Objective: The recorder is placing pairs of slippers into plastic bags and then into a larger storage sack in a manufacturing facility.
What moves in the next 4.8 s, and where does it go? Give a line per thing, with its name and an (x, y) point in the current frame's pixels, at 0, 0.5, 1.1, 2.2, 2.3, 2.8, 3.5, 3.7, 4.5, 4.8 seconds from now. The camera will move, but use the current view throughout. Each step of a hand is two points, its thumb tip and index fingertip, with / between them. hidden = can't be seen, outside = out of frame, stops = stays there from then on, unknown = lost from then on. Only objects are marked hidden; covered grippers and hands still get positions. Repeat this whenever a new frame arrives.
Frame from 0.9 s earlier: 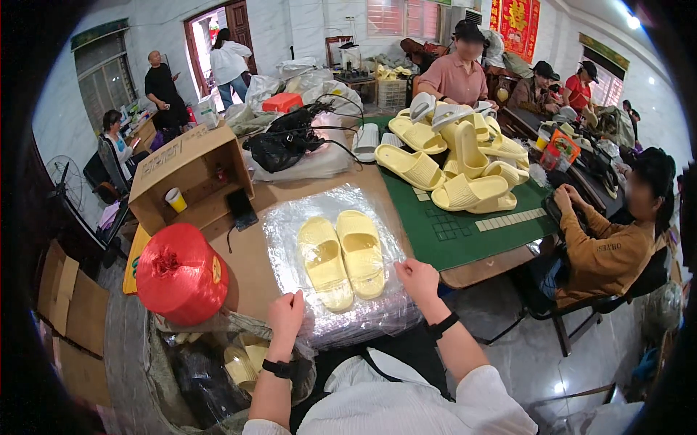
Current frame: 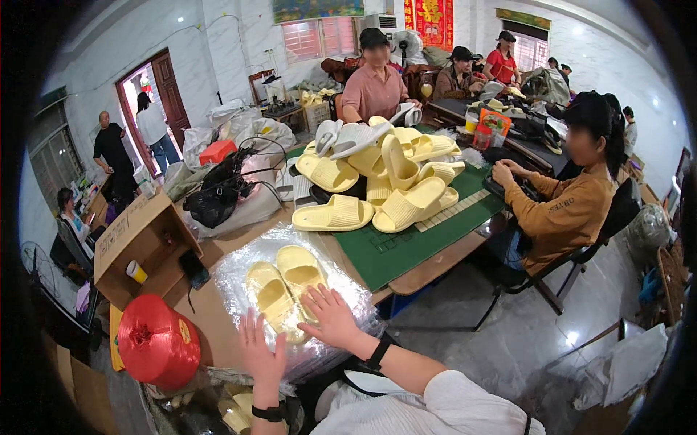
pair of yellow slippers in a clear plastic bag: (289, 290) (288, 290) (288, 290) (284, 287) (284, 286) (306, 304) (217, 419) outside (204, 416) (197, 417)
left hand: (279, 336)/(262, 317) (288, 332)/(260, 312) (290, 330)/(245, 320) (285, 331)/(257, 313) (287, 330)/(259, 312) (291, 354)/(282, 330) outside outside (218, 424)/(215, 430) (238, 400)/(229, 399)
right hand: (301, 324)/(305, 295) (301, 324)/(305, 296) (302, 323)/(306, 295) (300, 327)/(303, 295) (302, 327)/(304, 295) (336, 318)/(345, 290) (317, 376)/(310, 358) (326, 346)/(324, 343) (374, 288)/(392, 296) (380, 259)/(400, 271)

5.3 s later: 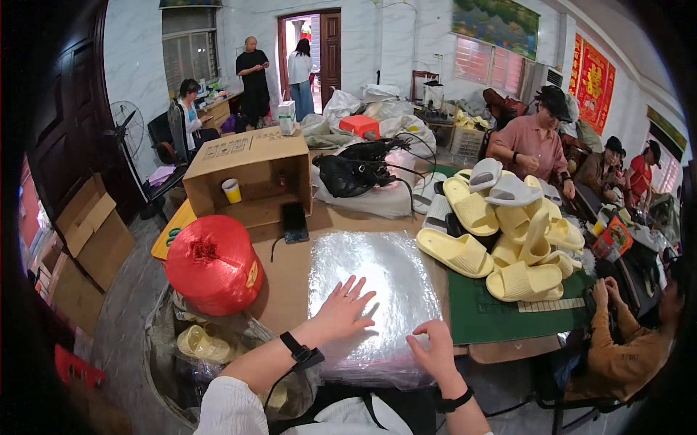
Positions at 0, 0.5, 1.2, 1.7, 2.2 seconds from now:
left hand: (371, 324)/(371, 293) (364, 328)/(365, 299) (364, 336)/(365, 306) (370, 334)/(369, 306) (288, 211)/(284, 212)

